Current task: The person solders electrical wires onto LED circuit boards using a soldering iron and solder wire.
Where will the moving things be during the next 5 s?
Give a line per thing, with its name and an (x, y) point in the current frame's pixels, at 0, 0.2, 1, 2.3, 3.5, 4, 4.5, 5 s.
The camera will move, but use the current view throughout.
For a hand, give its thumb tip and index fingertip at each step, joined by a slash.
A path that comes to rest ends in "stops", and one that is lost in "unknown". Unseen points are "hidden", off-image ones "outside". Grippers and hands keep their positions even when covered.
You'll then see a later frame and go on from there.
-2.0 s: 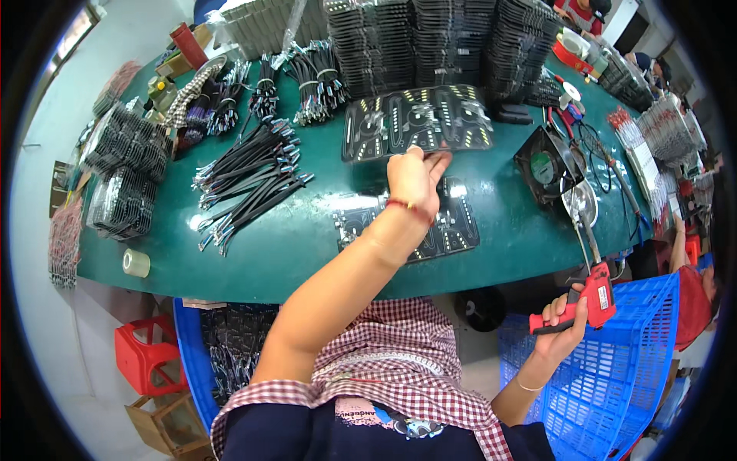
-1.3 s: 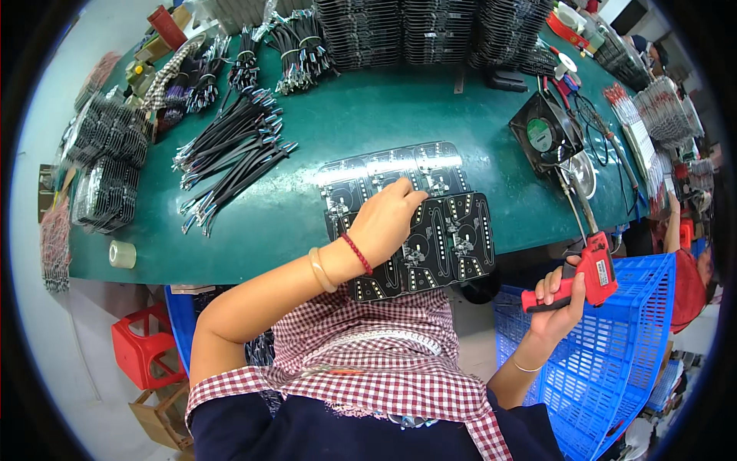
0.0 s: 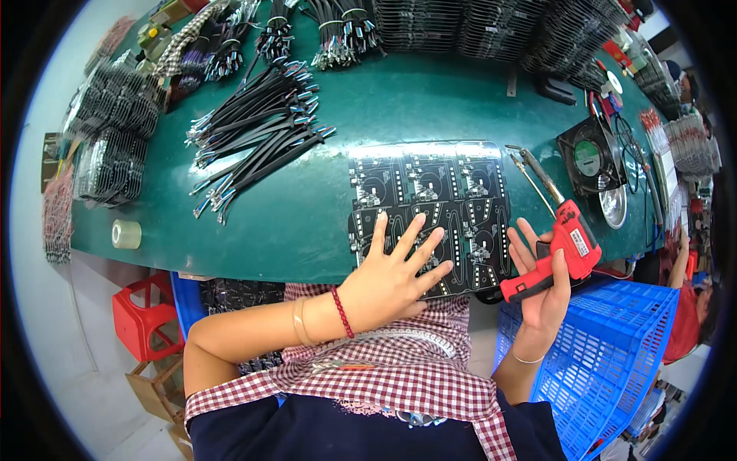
red soldering gun: (572, 240) (574, 232) (585, 247) (474, 248) hidden (486, 245) (475, 257) (484, 253)
black sleeved wire cable: hidden hidden (256, 200) (269, 196) (268, 194) (271, 192) stops
left hand: (421, 308)/(448, 264) (422, 297)/(452, 252) (332, 194)/(348, 183) (343, 202)/(361, 187) (333, 196)/(358, 186) (342, 200)/(359, 188) stops
right hand: (560, 249)/(543, 235) (563, 244)/(545, 229) (576, 264)/(555, 244) (455, 277)/(456, 269) unknown

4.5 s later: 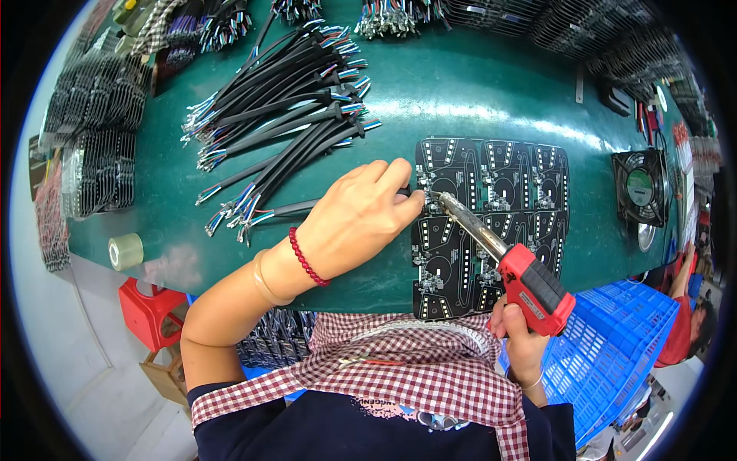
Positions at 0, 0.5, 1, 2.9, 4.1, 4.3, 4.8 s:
red soldering gun: (530, 280) (541, 281) (533, 280) (569, 271) (604, 273) (597, 275) (567, 271)
black sleeved wire cable: (313, 205) (314, 205) (312, 205) (318, 208) (335, 207) stops
black sleeved wire cable: hidden hidden hidden hidden (292, 161) (363, 184) (372, 194)
left hand: (399, 209)/(418, 195) (398, 206)/(419, 194) (396, 207)/(418, 195) (406, 212)/(424, 197) (412, 154)/(430, 148) (441, 203)/(466, 190) (451, 206)/(477, 195)
right hand: (505, 306)/(499, 304) (518, 305)/(510, 289) (512, 305)/(505, 293) (551, 294)/(536, 282) (595, 289)/(580, 272) (587, 293)/(571, 277) (553, 292)/(543, 281)

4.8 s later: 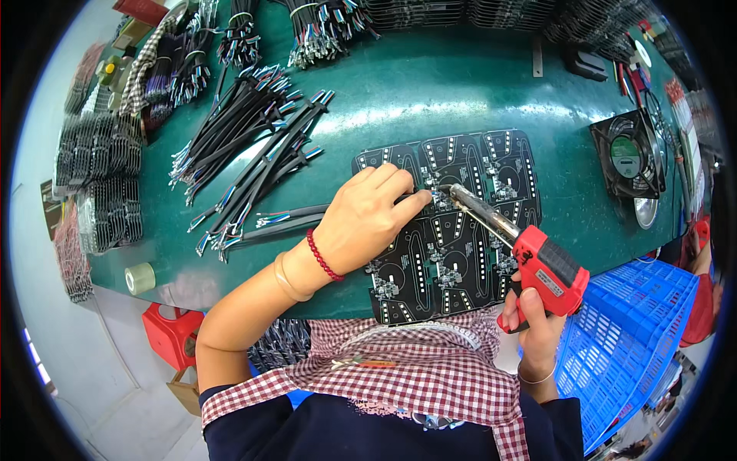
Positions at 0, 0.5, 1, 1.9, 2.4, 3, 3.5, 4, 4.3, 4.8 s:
black sleeved wire cable: (322, 210) (323, 209) (325, 204) (327, 197) (329, 194) (328, 197) (329, 203) stops
right hand: (527, 288)/(518, 276) (520, 289)/(511, 297) (525, 294)/(522, 276) (518, 299)/(518, 282) (516, 297)/(510, 298) (518, 298)/(515, 291) (527, 299)/(523, 283) stops

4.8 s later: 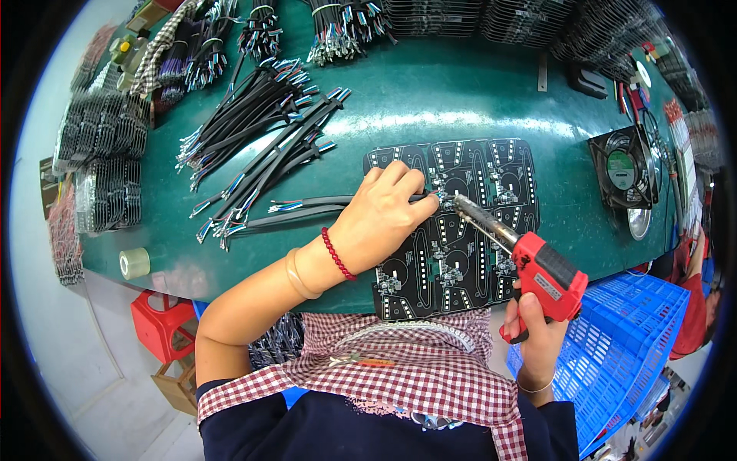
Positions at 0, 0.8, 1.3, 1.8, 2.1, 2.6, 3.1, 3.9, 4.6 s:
red soldering gun: (544, 270) (586, 263) (603, 265) (580, 267) (568, 265) (563, 270) stops
black sleeved wire cable: hidden hidden (310, 139) (412, 189) (412, 188) (411, 188) (412, 187) (413, 183) (417, 174)
left hand: (409, 213)/(430, 201) (418, 211)/(433, 192) (389, 119)/(419, 103) (456, 202)/(489, 188) (455, 201)/(486, 188) (455, 203)/(486, 188) (457, 202)/(487, 188) (454, 204)/(486, 188) (462, 203)/(484, 188)
right hand: (528, 293)/(522, 286) (567, 283)/(559, 266) (590, 279)/(579, 265) (563, 285)/(556, 272) (551, 285)/(545, 274) (548, 288)/(540, 289) (535, 295)/(538, 283) (544, 295)/(545, 281) (544, 294)/(540, 298)

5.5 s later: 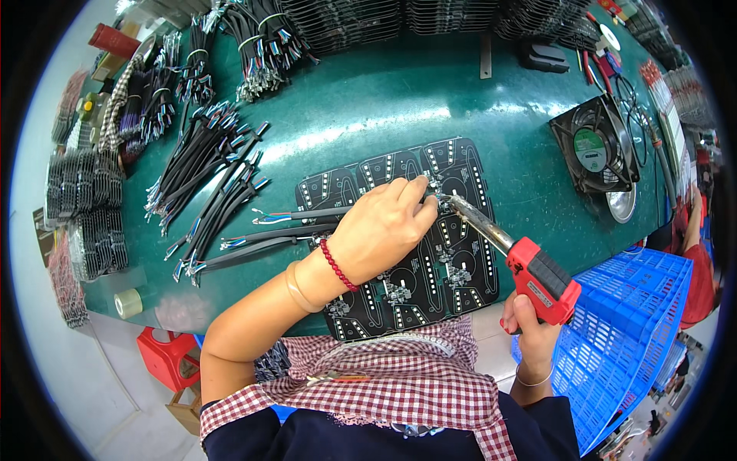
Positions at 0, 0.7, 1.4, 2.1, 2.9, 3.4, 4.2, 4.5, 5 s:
red soldering gun: (537, 273) (545, 269) (547, 264) (571, 275) (487, 329) (462, 333) stops
left hand: (410, 219)/(431, 198) (409, 221)/(431, 199) (409, 223)/(432, 201) (311, 183)/(307, 167) (310, 305)/(332, 296) (309, 298)/(328, 286) (316, 304)/(328, 287) stops
right hand: (516, 295)/(513, 292) (526, 295)/(523, 282) (525, 292)/(522, 281) (552, 296)/(544, 278) (470, 357)/(462, 329) (439, 361)/(440, 339) (444, 364)/(443, 339) (440, 364)/(440, 339) (436, 361)/(440, 355)

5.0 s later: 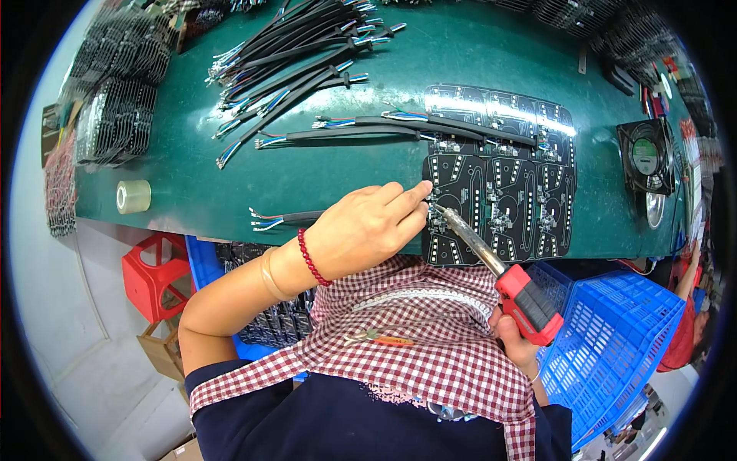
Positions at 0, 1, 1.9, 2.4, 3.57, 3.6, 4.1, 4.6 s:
red soldering gun: (524, 297) (520, 302) (514, 306) (518, 305) (527, 300) (526, 300) (540, 298) (531, 297)
right hand: (491, 320)/(494, 315) (490, 321)/(494, 312) (487, 325)/(498, 300) (487, 323)/(495, 311) (492, 323)/(496, 316) (492, 323)/(496, 316) (514, 319)/(506, 314) (502, 319)/(497, 320)

